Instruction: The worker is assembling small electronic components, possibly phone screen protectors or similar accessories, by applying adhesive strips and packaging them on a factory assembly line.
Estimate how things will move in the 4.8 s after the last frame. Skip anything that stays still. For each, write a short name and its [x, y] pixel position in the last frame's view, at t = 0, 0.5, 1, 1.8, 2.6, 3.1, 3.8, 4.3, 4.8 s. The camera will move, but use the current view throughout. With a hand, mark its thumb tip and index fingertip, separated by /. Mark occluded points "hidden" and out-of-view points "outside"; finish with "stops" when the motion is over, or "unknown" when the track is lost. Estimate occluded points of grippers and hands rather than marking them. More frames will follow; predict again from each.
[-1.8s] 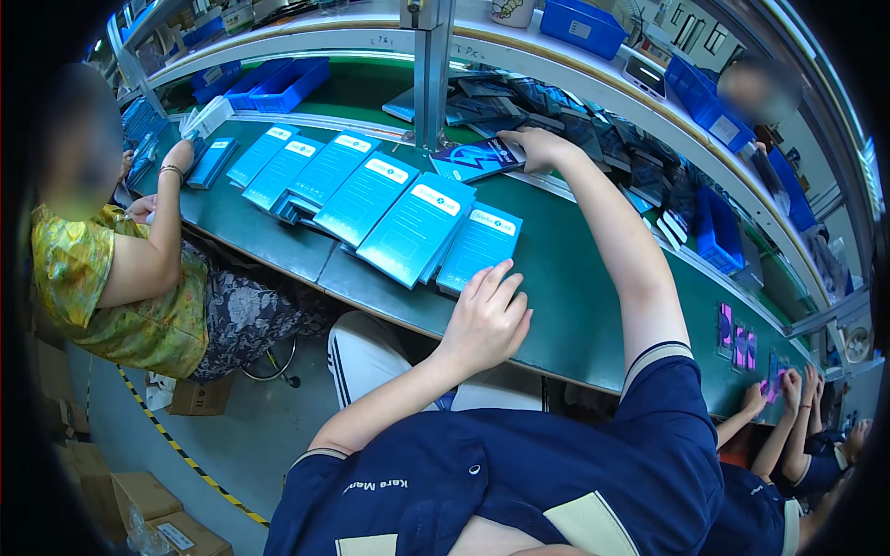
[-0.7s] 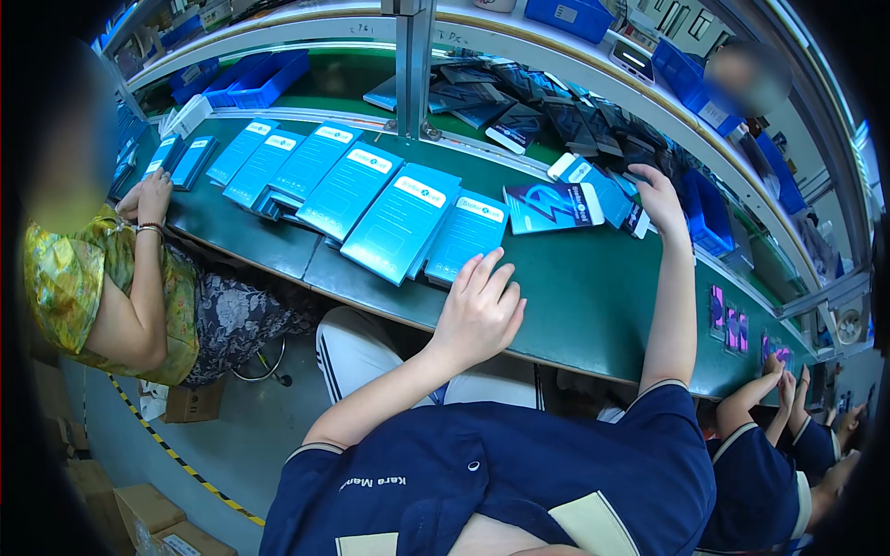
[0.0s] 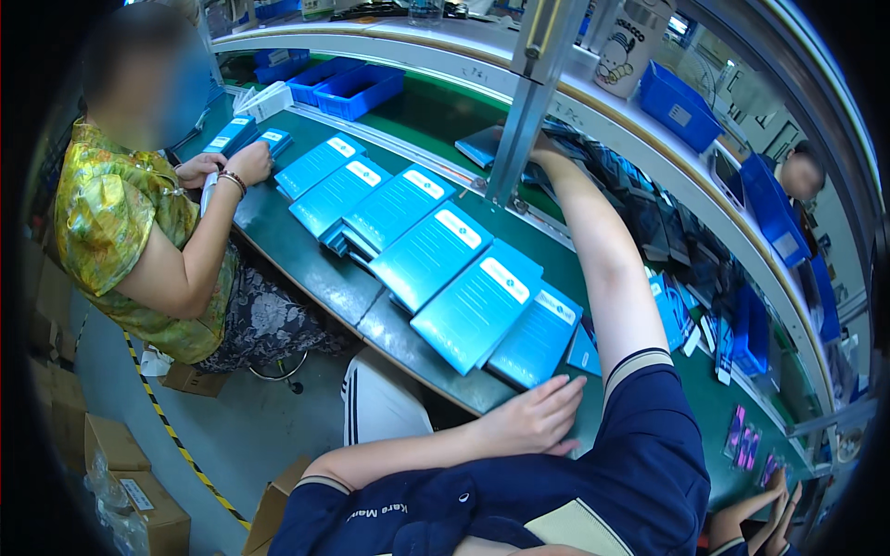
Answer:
blue Stellar cell retail box: [585, 350] [585, 350] [585, 350] [585, 350] [585, 350] [603, 417] [623, 431] [598, 418] [594, 438]
blue Stellar cell retail box: hidden hidden hidden hidden hidden [666, 404] [656, 324] [659, 359] [659, 359]
blue Stellar cell retail box: hidden hidden hidden [556, 197] [575, 254] stops
left hand: [573, 439]/[566, 404] [578, 443]/[571, 410] [578, 449]/[571, 412] [573, 424]/[576, 404] [567, 434]/[563, 400] [573, 448]/[598, 395] [589, 429]/[603, 397] [586, 438]/[612, 394] [573, 457]/[599, 402]
right hand: [492, 139]/[497, 128] [511, 145]/[519, 147] [552, 148]/[558, 149] [509, 147]/[524, 147] [610, 283]/[619, 255] [605, 431]/[615, 398] [655, 386]/[668, 367] [619, 411]/[627, 400] [619, 418]/[627, 406]

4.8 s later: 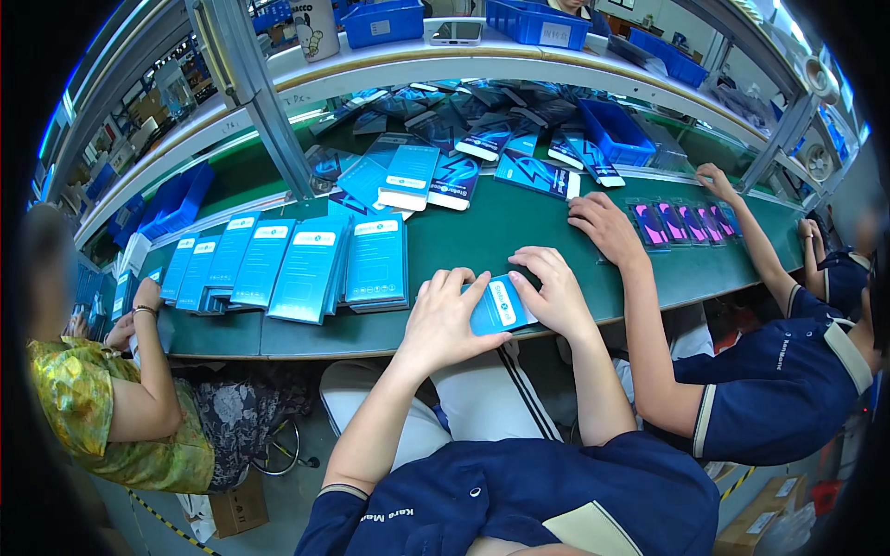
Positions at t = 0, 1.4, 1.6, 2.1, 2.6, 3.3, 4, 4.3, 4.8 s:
blue Stellar cell retail box: [489, 306] [482, 311] [489, 314] [478, 284] [470, 292] [416, 249] [368, 262] stops
blue Stellar cell retail box: [453, 178] [453, 178] [453, 178] [453, 178] [453, 178] [499, 227] [487, 312] [490, 313] [487, 271]
clear blister pack with pink part: hidden [554, 298] [526, 307] hidden hidden hidden hidden hidden hidden
clear blister pack with pink part: hidden hidden [553, 219] [553, 219] [553, 219] [553, 219] [541, 254] [554, 300] hidden
left hand: [501, 338]/[484, 277] [492, 340]/[473, 283] [496, 344]/[483, 283] [519, 297]/[452, 263] [462, 267]/[433, 253] [441, 293]/[403, 234] [493, 321]/[480, 276] [500, 343]/[480, 276] [522, 303]/[462, 245]
right hand: [515, 277]/[515, 263] [565, 326]/[559, 296] [545, 334]/[518, 317] [512, 260]/[488, 246] [485, 275]/[504, 250] [485, 257]/[492, 218] [544, 260]/[561, 223] [562, 323]/[551, 282] [524, 264]/[501, 239]

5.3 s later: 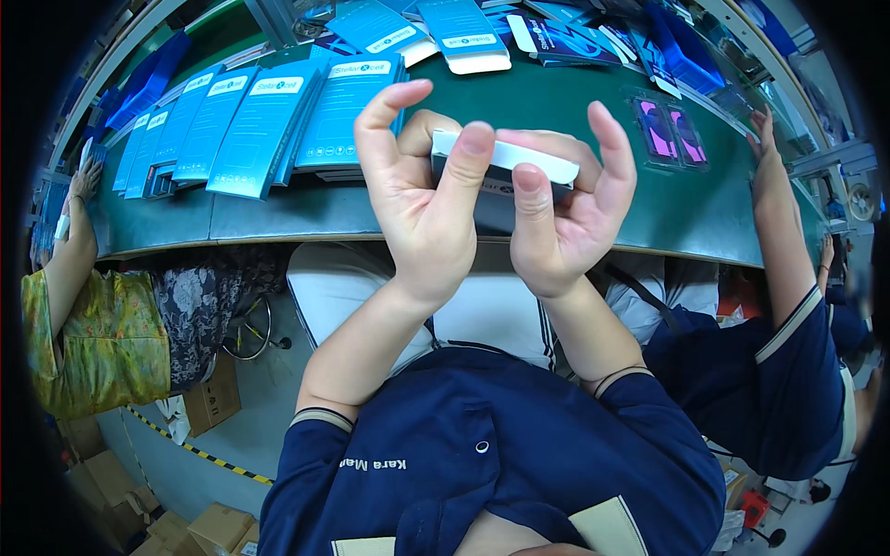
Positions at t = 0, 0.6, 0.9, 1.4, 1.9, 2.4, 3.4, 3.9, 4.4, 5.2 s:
blue Stellar cell retail box: [501, 178] [474, 136] [348, 95] [340, 116] [340, 116] [340, 116] [340, 116] [340, 116] hidden hidden
blue Stellar cell retail box: [463, 33] [463, 33] [471, 45] [515, 205] [513, 205] [536, 133] [520, 164] [529, 122] [364, 89] [270, 103]
clear blister pack with pink part: [655, 129] [655, 129] [655, 129] [624, 151] [583, 216] hidden hidden hidden hidden hidden
left hand: [483, 136]/[429, 98] [487, 205]/[468, 101] [385, 137]/[358, 91] [529, 252]/[524, 165] [510, 240]/[513, 159] [566, 205]/[501, 83] [511, 120]/[490, 114] [418, 200]/[377, 188] [209, 147]/[162, 149] [140, 150]/[145, 170]
right hand: [504, 172]/[560, 116] [522, 93]/[525, 79] [463, 146]/[475, 92] [613, 169]/[631, 142] [582, 246]/[582, 182] [621, 132]/[573, 97] [562, 131]/[586, 112] [551, 91]/[593, 83] [391, 61]/[435, 45] [296, 101]/[322, 90]

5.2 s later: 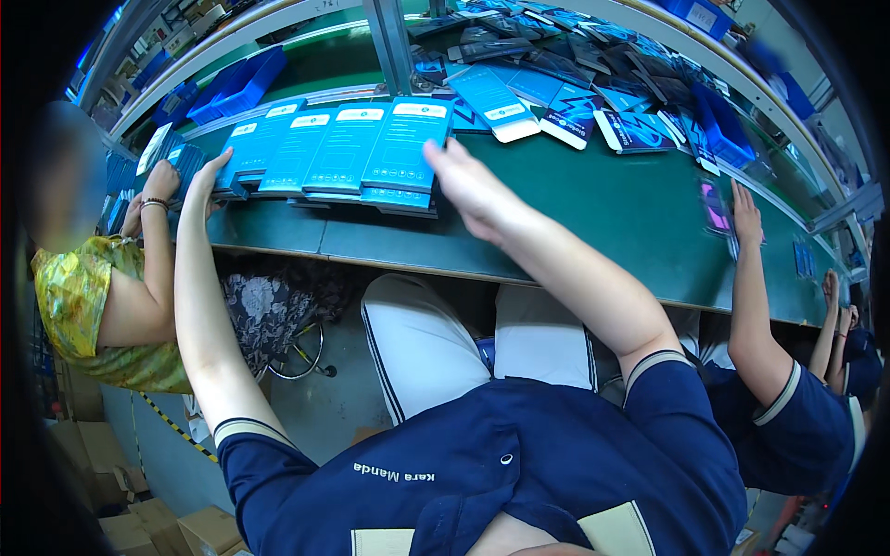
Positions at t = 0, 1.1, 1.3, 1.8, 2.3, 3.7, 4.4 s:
blue Stellar cell retail box: [494, 101] [525, 190] [535, 242] [559, 187] [563, 204] [481, 199] [481, 199]
blue Stellar cell retail box: [469, 115] [469, 115] [469, 115] [469, 115] [469, 115] [630, 279] [601, 237]
clear blister pack with pink part: [713, 206] [636, 235] [626, 242] hidden hidden hidden hidden
clear blister pack with pink part: hidden hidden [679, 195] [679, 195] [679, 195] [658, 203] [634, 234]
bunch of stacked blue boxes: [327, 156] [346, 150] stops
left hand: [230, 149]/[227, 171] [569, 247]/[572, 184] [566, 285]/[573, 210] [593, 241]/[556, 163] [562, 171]/[531, 163] [600, 281]/[621, 261] [603, 274]/[600, 191]
right hand: [424, 147]/[436, 142] [626, 254]/[648, 237] [616, 273]/[636, 244] [616, 226]/[602, 178] [580, 191]/[592, 169] [657, 229]/[662, 214] [650, 260]/[648, 220]

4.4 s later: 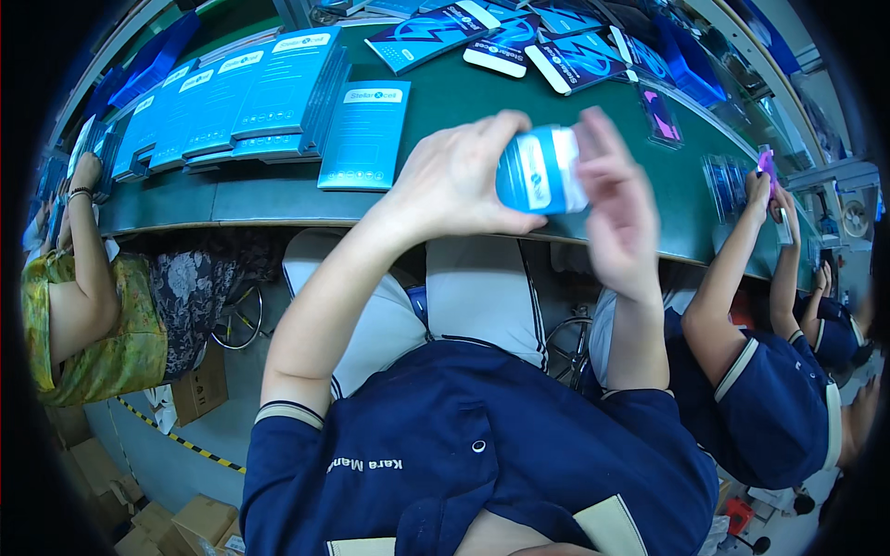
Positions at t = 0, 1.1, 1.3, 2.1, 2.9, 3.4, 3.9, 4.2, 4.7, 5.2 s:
blue Stellar cell retail box: [526, 171] [518, 148] [519, 124] [376, 105] stops
blue Stellar cell retail box: [431, 35] [431, 35] [431, 35] [413, 35] [551, 230] [542, 226] [510, 198] [510, 195] [556, 127] [504, 145]
blue Stellar cell retail box: [576, 60] [576, 60] [576, 60] [576, 60] [591, 115] [545, 15] [529, 46] stops
clear blister pack with pink part: [661, 114] [661, 114] [661, 114] [661, 114] [661, 114] [661, 114] [637, 189] [593, 215] hidden hidden
left hand: [535, 216]/[529, 116] [516, 111]/[482, 105] [513, 144]/[484, 79] [409, 119]/[386, 81] [518, 259]/[556, 201] [510, 249]/[549, 198] [507, 205]/[490, 168] [515, 232]/[519, 151] [564, 199]/[536, 84] [502, 104]/[470, 88]
right hand: [594, 200]/[590, 150] [559, 113]/[579, 117] [515, 139]/[571, 114] [465, 52]/[449, 26] [593, 168]/[616, 104] [626, 77]/[638, 51] [618, 193]/[641, 188] [585, 246]/[604, 202] [602, 153]/[587, 100] [516, 134]/[548, 97]

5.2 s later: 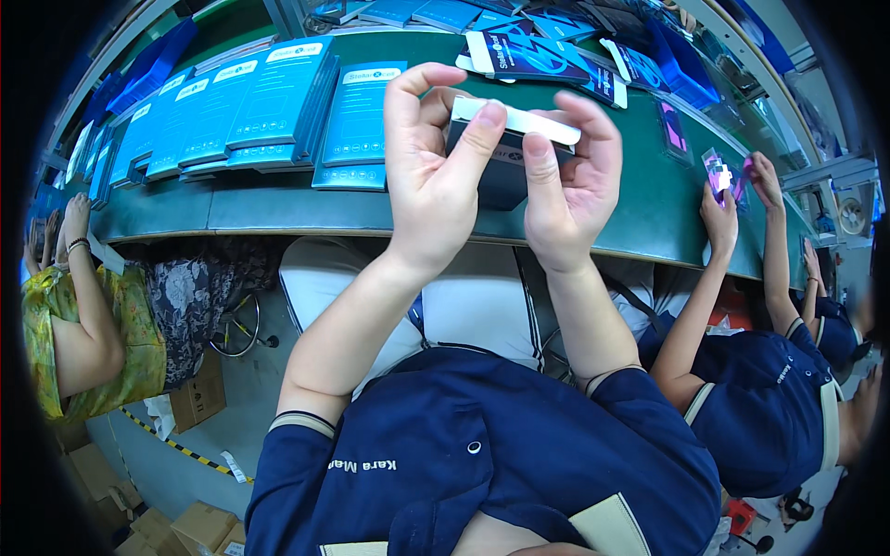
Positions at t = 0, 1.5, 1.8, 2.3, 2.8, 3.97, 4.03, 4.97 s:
blue Stellar cell retail box: [506, 156] [357, 117] [357, 117] [357, 117] [357, 117] hidden hidden hidden
blue Stellar cell retail box: [521, 56] [553, 228] [517, 182] [549, 132] [516, 139] [357, 110] stops
blue Stellar cell retail box: [506, 49] [506, 49] [506, 49] [506, 49] [506, 49] [523, 211] [529, 237] [482, 108]
clear blister pack with pink part: [673, 128] [647, 172] [618, 181] hidden hidden hidden hidden hidden
left hand: [502, 113]/[469, 96] [529, 237]/[552, 208] [520, 207]/[515, 142] [558, 207]/[536, 97] [502, 96]/[473, 80] [505, 252]/[535, 196] [496, 249]/[539, 215] [500, 143]/[515, 132]
right hand: [516, 143]/[548, 105] [634, 185]/[654, 160] [601, 209]/[629, 193] [597, 166]/[591, 108] [536, 126]/[568, 86] [584, 168]/[579, 158] [594, 156]/[589, 148] [526, 169]/[536, 151]

